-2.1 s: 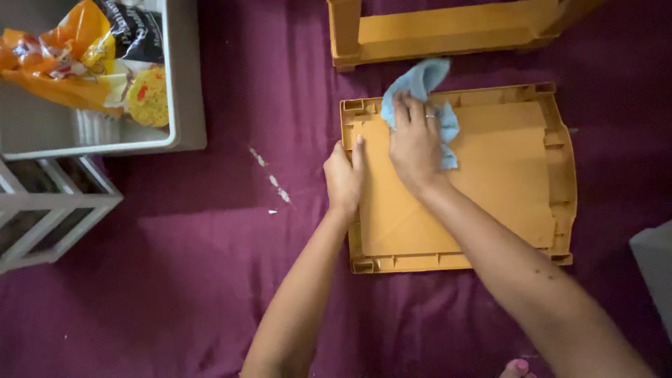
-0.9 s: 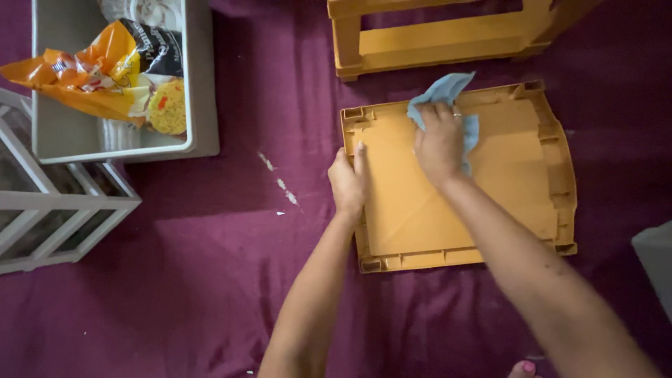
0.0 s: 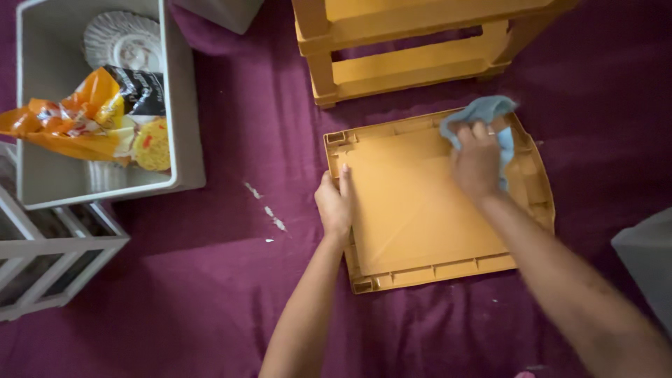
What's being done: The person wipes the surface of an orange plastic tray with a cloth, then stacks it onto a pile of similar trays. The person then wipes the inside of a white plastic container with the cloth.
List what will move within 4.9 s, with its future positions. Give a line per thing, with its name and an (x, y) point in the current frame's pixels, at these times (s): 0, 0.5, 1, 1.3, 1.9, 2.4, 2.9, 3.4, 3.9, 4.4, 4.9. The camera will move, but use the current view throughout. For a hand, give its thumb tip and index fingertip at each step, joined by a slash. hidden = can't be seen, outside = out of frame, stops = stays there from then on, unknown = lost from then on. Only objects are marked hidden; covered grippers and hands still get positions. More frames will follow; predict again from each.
orange plastic tray: (441, 196) (444, 198) (444, 196) (444, 196) (451, 207) (441, 184) (445, 191) (443, 182) stops
light blue cloth: (483, 128) (371, 164) (421, 149) (362, 207) (376, 247) (505, 130) (393, 253) (498, 210) (496, 139) (383, 154) (408, 197)
left hand: (344, 165)/(346, 175) (341, 167)/(343, 173) (329, 165)/(346, 172) (329, 168)/(347, 179) (350, 174)/(351, 175) (354, 179)/(350, 180) (360, 175)/(351, 185) (359, 175)/(352, 186) (340, 172)/(345, 184) stops
right hand: (469, 143)/(467, 140) (356, 186)/(357, 168) (392, 160)/(399, 140) (349, 213)/(343, 197) (366, 267)/(358, 249) (499, 131)/(498, 112) (392, 283)/(375, 271) (481, 215)/(473, 199) (478, 138)/(474, 144) (376, 167)/(367, 153) (396, 225)/(389, 204)

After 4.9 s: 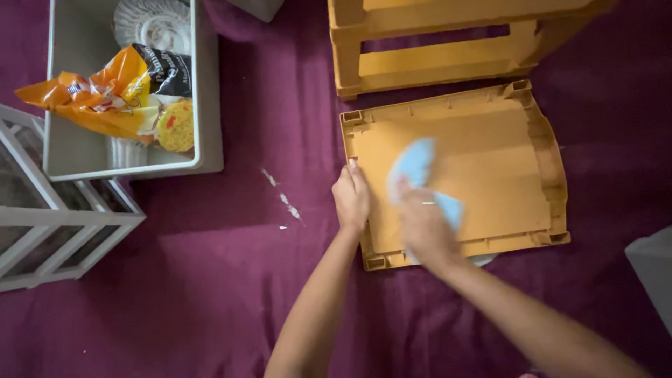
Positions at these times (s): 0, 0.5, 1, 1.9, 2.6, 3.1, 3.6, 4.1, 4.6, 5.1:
light blue cloth: (422, 192) (495, 120) (442, 195) (499, 169) (473, 130) (470, 179) (404, 136) (398, 188) (504, 128) (452, 184)
right hand: (408, 219)/(402, 198) (470, 121)/(474, 101) (434, 218)/(418, 199) (471, 181)/(485, 149) (442, 136)/(445, 118) (459, 200)/(445, 174) (398, 151)/(389, 131) (385, 212)/(381, 179) (475, 130)/(482, 112) (448, 205)/(432, 191)

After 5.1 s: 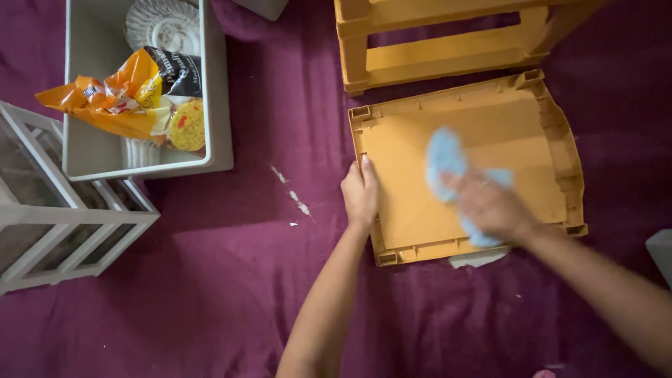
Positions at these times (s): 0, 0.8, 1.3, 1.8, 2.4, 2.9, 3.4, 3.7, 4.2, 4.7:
light blue cloth: (462, 181) (532, 138) (448, 133) (405, 133) (466, 141) (539, 131) (425, 147) (512, 121) (453, 188) (394, 145)
right hand: (458, 202)/(442, 188) (513, 149)/(525, 123) (435, 149)/(433, 123) (391, 157)/(387, 127) (449, 158)/(452, 133) (524, 147)/(534, 122) (419, 164)/(412, 140) (490, 134)/(498, 102) (451, 208)/(433, 188) (389, 172)/(381, 149)

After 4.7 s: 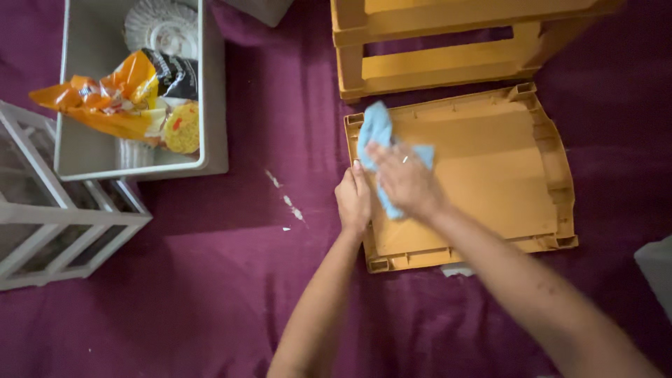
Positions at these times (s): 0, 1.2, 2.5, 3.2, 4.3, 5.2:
orange plastic tray: (460, 180) (455, 176) (484, 196) outside hidden hidden
light blue cloth: (386, 152) (535, 146) hidden hidden hidden hidden
left hand: (356, 162)/(364, 176) (367, 161)/(365, 172) (399, 154)/(397, 146) unknown
right hand: (382, 179)/(374, 156) (524, 160)/(531, 138) (653, 105)/(614, 128) outside/(663, 117) unknown

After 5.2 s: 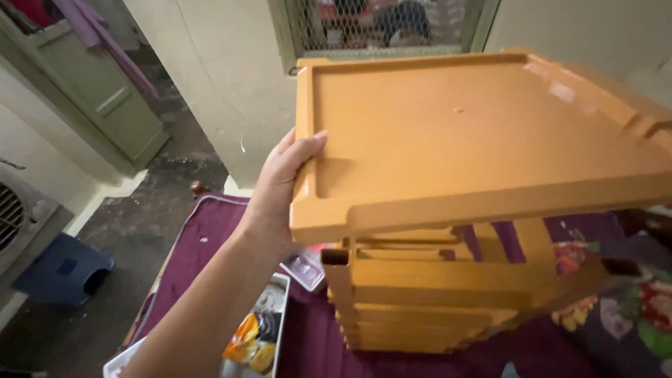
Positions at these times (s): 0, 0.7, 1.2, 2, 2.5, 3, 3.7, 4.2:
orange plastic tray: (472, 131) (461, 178) (490, 148) (468, 141) (469, 143) (467, 142) (481, 149) (484, 141)
left hand: (321, 138)/(337, 119) (324, 179)/(344, 177) (340, 169)/(356, 172) (336, 199)/(337, 175) (343, 201)/(346, 183) (344, 209)/(366, 224) (327, 228)/(357, 239) (321, 184)/(351, 201)

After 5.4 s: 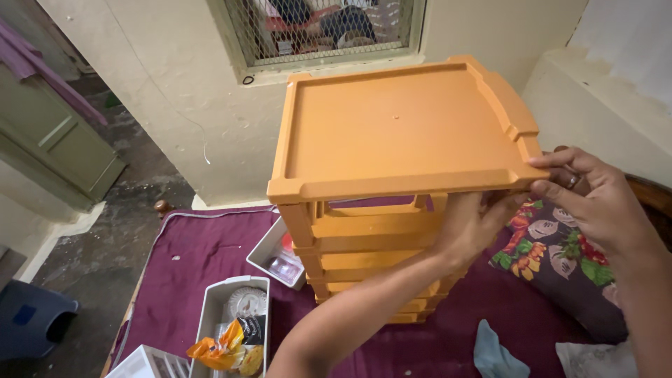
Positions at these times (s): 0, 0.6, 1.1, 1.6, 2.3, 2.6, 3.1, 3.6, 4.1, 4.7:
orange plastic tray: (401, 126) (405, 130) (416, 132) (412, 130) (397, 124) (382, 128) (375, 129) (390, 133) (400, 126) (409, 111)
orange plastic rack frame: (373, 252) (373, 252) (373, 252) (373, 252) (373, 252) (373, 252) (373, 252) (373, 252) (379, 260) (386, 233)
left hand: (522, 196)/(525, 179) (529, 203)/(532, 187) (532, 210)/(533, 203) (515, 215)/(515, 202) (269, 155)/(307, 163) (273, 171)/(308, 184) (262, 176)/(305, 198) (272, 186)/(312, 200) (318, 216)/(316, 212) (402, 240)/(401, 217)
right hand: (536, 186)/(533, 165) (537, 185)/(520, 167) (540, 193)/(522, 179) (518, 191)/(505, 168) (316, 213)/(295, 178) (301, 211)/(268, 188) (295, 210)/(272, 185) (321, 226)/(303, 183) (468, 224)/(507, 205) (493, 148)/(522, 118)

